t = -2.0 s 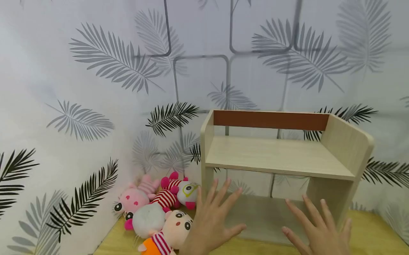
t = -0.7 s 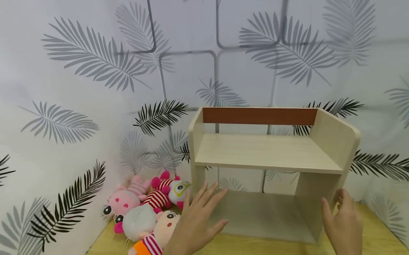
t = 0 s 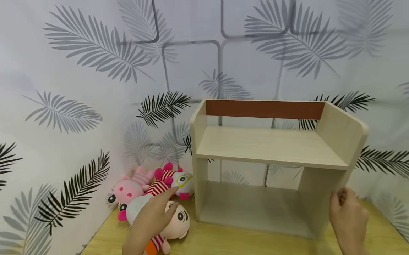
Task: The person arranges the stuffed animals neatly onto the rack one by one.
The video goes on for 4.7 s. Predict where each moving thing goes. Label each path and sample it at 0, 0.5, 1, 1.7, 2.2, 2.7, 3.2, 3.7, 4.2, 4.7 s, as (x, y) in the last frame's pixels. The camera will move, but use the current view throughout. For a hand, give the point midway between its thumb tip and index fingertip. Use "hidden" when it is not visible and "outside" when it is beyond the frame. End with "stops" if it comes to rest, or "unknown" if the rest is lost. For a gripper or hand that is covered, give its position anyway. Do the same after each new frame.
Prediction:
boy plush doll with orange shorts: (171, 227) (171, 227) (169, 226) (173, 231) (176, 229) (179, 223) (187, 219) (205, 211) (219, 205) (230, 208)
left hand: (183, 191) (170, 200) (172, 209) (181, 209) (184, 208) (187, 201) (192, 196) (204, 190) (212, 185) (221, 188)

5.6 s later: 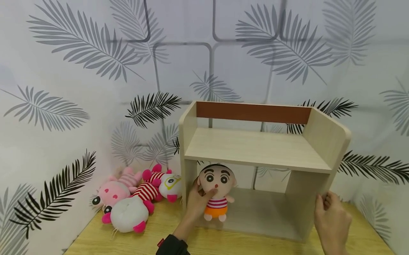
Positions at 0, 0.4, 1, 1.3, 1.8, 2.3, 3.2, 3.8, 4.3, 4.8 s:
left hand: (211, 177) (208, 174) (210, 171) (211, 173) (212, 174) (213, 173) (204, 174) (210, 181) (199, 201) (162, 201)

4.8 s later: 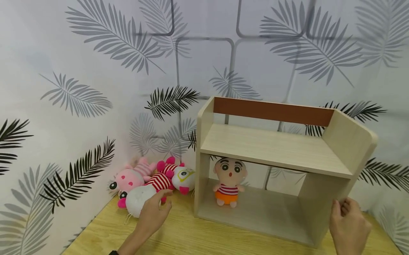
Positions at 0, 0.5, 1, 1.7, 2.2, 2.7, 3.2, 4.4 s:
pink and white panda plush with yellow glasses: (146, 195) (146, 195) (149, 196) (151, 196) (152, 197) (157, 197) (160, 194) (164, 194)
left hand: (176, 193) (143, 194) (143, 199) (148, 198) (151, 197) (153, 196) (158, 191) (158, 174)

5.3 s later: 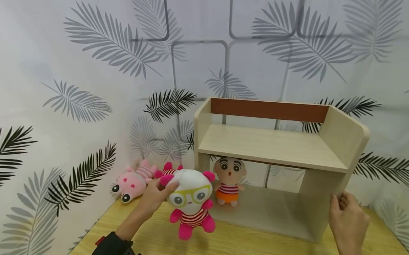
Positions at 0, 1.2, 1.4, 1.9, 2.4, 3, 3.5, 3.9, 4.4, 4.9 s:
pink and white panda plush with yellow glasses: (191, 203) (246, 214) (250, 214) (262, 211) (267, 207) (276, 202) (278, 197) (281, 195) stops
left hand: (181, 179) (234, 185) (238, 184) (249, 182) (256, 183) (266, 179) (269, 175) (272, 173) (270, 171) (268, 169)

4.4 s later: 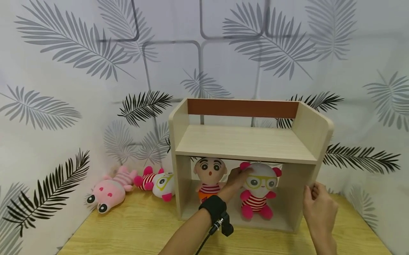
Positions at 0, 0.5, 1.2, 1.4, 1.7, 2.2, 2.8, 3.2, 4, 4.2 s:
left hand: (249, 168) (247, 166) (247, 164) (247, 163) (245, 162) (240, 159) (232, 160) (232, 165) (207, 196) (193, 199)

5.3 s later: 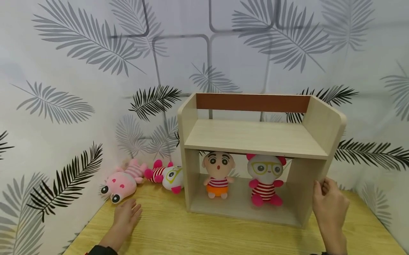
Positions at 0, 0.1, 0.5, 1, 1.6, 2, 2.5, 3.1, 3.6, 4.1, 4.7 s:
pink frog plush: (124, 182) (124, 182) (124, 182) (124, 180) (124, 179) (124, 177) (125, 175) (124, 176) (121, 173) (122, 169) (140, 164)
left hand: (142, 193) (139, 193) (132, 193) (128, 189) (126, 186) (125, 182) (123, 176) (122, 171) (118, 167) (117, 161) (131, 150)

